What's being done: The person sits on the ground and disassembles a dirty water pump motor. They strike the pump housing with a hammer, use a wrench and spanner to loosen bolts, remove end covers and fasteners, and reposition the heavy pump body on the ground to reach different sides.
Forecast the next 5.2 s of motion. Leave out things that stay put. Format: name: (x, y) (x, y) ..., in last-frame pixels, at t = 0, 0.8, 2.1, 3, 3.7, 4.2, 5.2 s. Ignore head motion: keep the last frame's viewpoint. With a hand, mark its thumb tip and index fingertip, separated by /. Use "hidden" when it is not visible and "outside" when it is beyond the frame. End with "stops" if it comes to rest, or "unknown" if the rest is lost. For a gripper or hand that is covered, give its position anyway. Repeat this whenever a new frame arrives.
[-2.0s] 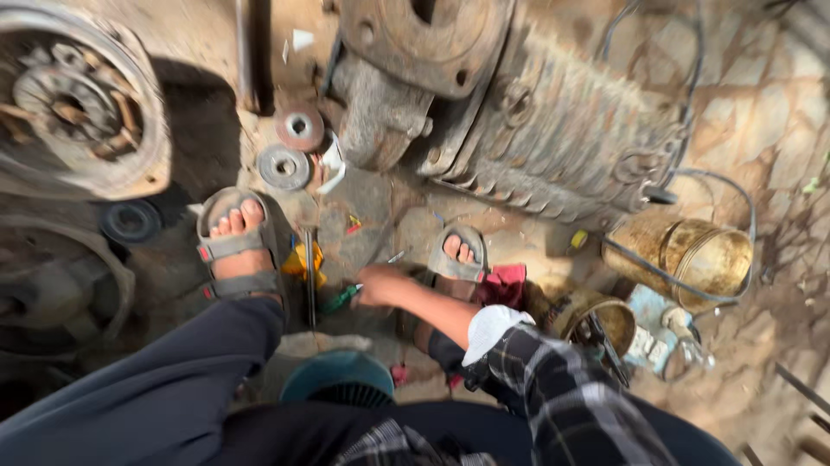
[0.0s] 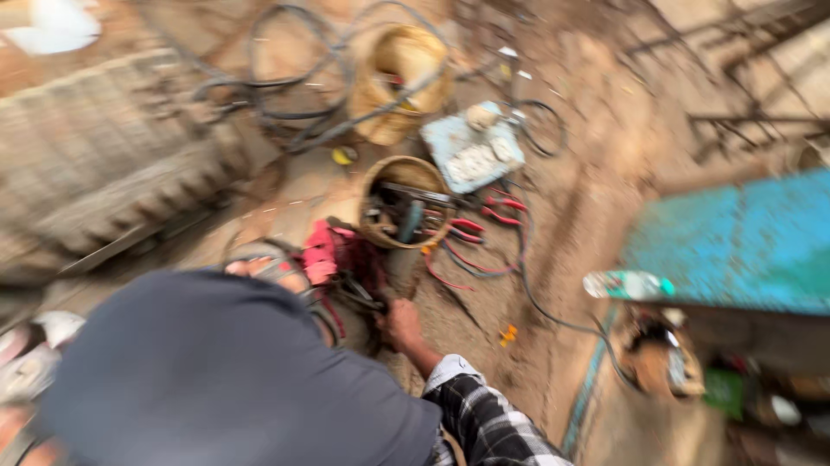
silver open-end spanner: hidden hidden (9, 254) (90, 269) (133, 237) (126, 248) (97, 252)
dark offset ring wrench: hidden (309, 258) (153, 251) (86, 311) (36, 326) (34, 332) (77, 332)
left hand: (156, 435)/(148, 441) outside (44, 303)/(40, 315) outside outside/(24, 307) outside/(6, 311) (48, 310)/(57, 319)
right hand: (379, 314)/(386, 306) (264, 319)/(261, 282) (156, 263)/(160, 272) (106, 243)/(112, 253) (167, 252)/(149, 237) (159, 268)/(153, 259) (109, 267)/(98, 262)

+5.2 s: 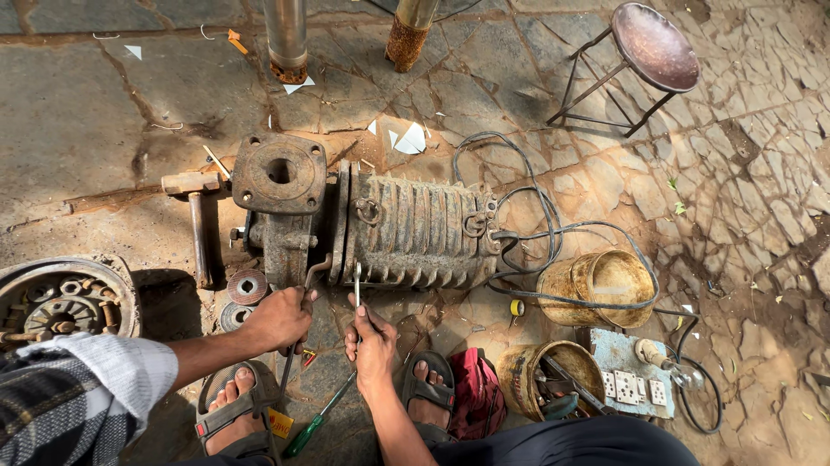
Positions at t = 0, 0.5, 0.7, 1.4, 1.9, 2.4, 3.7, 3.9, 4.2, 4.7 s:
silver open-end spanner: (358, 294) (358, 294) (362, 297) (385, 314) (397, 300) (378, 302) (378, 301) (379, 305) (358, 311) (367, 293)
right hand: (360, 309)/(350, 298) (358, 302)/(349, 297) (367, 299)/(352, 297) (395, 312)/(369, 307) (382, 298)/(376, 301) (356, 307)/(368, 310) (391, 308)/(384, 290) (382, 315)/(383, 297) (353, 328)/(362, 306) (362, 287)/(365, 273)

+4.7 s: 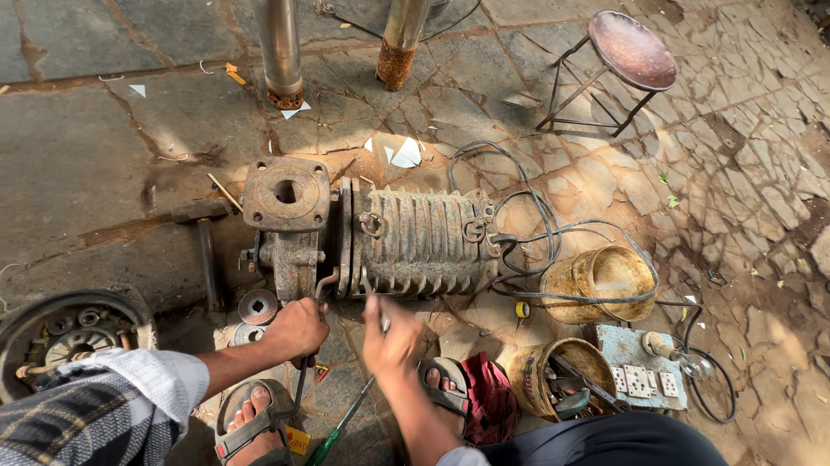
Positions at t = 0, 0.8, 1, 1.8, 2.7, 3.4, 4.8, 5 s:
silver open-end spanner: (376, 303) (376, 310) (363, 309) (364, 308) (357, 299) (362, 295) (365, 288) (365, 286)
dark offset ring wrench: (309, 344) (306, 341) (307, 341) (308, 342) (304, 332) (310, 327) (296, 328) (307, 318)
left hand: (320, 320)/(310, 326) (313, 323)/(312, 332) (314, 325)/(312, 341) (320, 324)/(314, 326) (316, 307)/(308, 311) (323, 323)/(308, 336) (301, 324)/(294, 335) (318, 317)/(305, 336)
right hand: (371, 297)/(373, 284) (372, 332)/(378, 309) (367, 331)/(368, 313) (368, 316)/(352, 311) (362, 306)/(351, 303) (364, 296)/(349, 302) (370, 288)/(356, 293) (369, 287)/(355, 291)

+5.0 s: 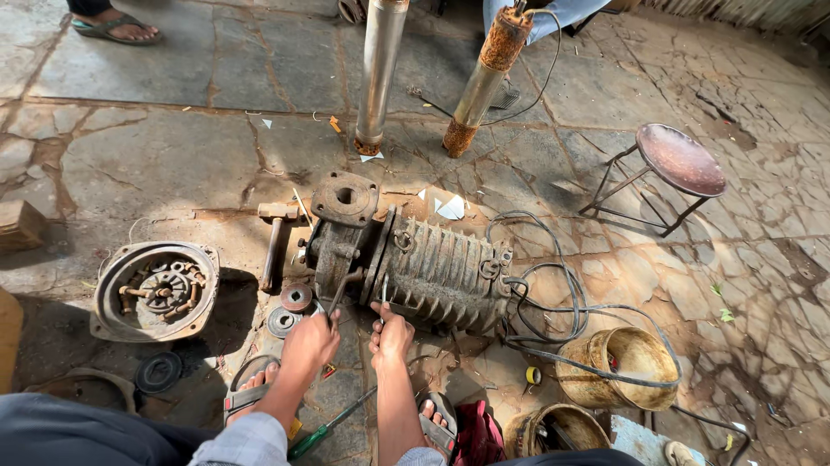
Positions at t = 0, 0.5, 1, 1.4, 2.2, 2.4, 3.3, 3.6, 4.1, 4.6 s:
silver open-end spanner: (384, 303) (382, 302) (383, 303) (378, 315) (375, 315) (375, 310) (366, 321) (371, 314) (374, 320) (375, 311)
dark offset ring wrench: (329, 316) (326, 284) (325, 270) (334, 254) (324, 247) (326, 260) (321, 343) (329, 348) stops
left hand: (338, 316)/(323, 332) (339, 294)/(332, 302) (336, 280)/(332, 282) (340, 269)/(334, 266) (346, 262)/(332, 268) (334, 270)/(327, 270) (317, 376)/(307, 365) (326, 390)/(317, 356) (338, 362)/(330, 349) (338, 359)/(332, 366)
right hand: (387, 304)/(374, 306) (385, 307)/(375, 307) (386, 312)/(375, 313) (380, 322)/(367, 321) (380, 309)/(369, 311) (378, 312)/(374, 311) (373, 319)/(367, 321) (374, 317)/(368, 316) (381, 322)/(373, 324) (380, 310)/(362, 326)

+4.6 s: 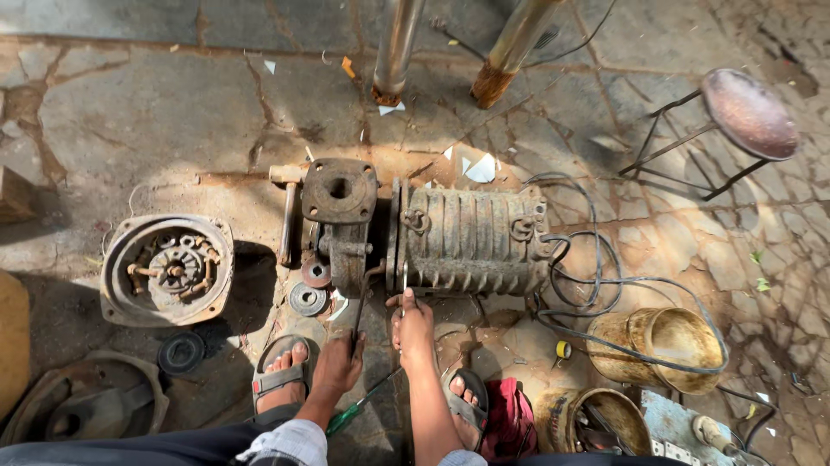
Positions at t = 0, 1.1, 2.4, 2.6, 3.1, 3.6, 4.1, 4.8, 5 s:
silver open-end spanner: (405, 291) (425, 305) (405, 292) (401, 285) (402, 303) (402, 307) (404, 289) (402, 277) (403, 275)
dark offset ring wrench: (357, 324) (361, 345) (356, 322) (354, 320) (352, 324) (356, 327) (356, 307) (353, 298) (347, 291)
left hand: (364, 337)/(357, 342) (372, 355)/(372, 358) (366, 343)/(348, 370) (365, 341)/(346, 369) (359, 343)/(342, 365) (364, 332)/(355, 339) (367, 324)/(362, 319) (362, 316)/(346, 328) (353, 304)/(335, 313)
right hand: (410, 291)/(391, 307) (427, 293)/(411, 295) (408, 291)/(389, 295) (409, 286)/(389, 295) (408, 291)/(390, 302) (410, 293)/(394, 310) (410, 280)/(389, 288) (409, 277)/(387, 284) (407, 275)/(386, 281)

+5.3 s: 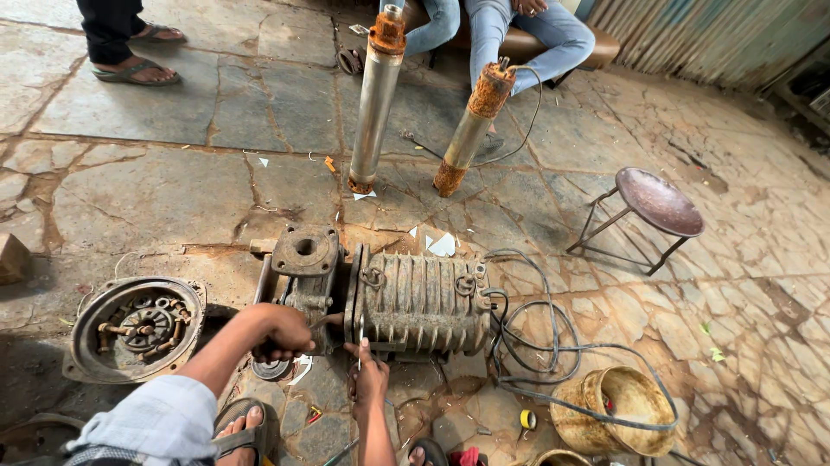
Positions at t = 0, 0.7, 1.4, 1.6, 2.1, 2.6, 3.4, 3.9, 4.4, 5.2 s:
silver open-end spanner: (361, 342) (360, 342) (362, 346) (362, 341) (364, 345) (363, 343) (361, 341) (378, 338) (385, 436) (357, 433)
dark offset ring wrench: (296, 334) (305, 376) (320, 382) (319, 380) (320, 369) (307, 354) (308, 369) (300, 355) outside hidden
left hand: (312, 348)/(291, 358) (309, 399)/(298, 392) (330, 410)/(321, 406) (324, 400)/(322, 404) (324, 386)/(310, 404) (324, 371)/(298, 391) (310, 386)/(295, 376) (319, 379)/(307, 378) outside (103, 352)/(100, 348)
right hand: (365, 340)/(346, 347) (365, 342)/(343, 353) (363, 347)/(343, 361) (365, 343)/(348, 357) (368, 345)/(348, 351) (368, 343)/(351, 350) (367, 345)/(353, 359) (381, 343)/(359, 355) (360, 449)/(360, 457) (346, 420)/(354, 420)

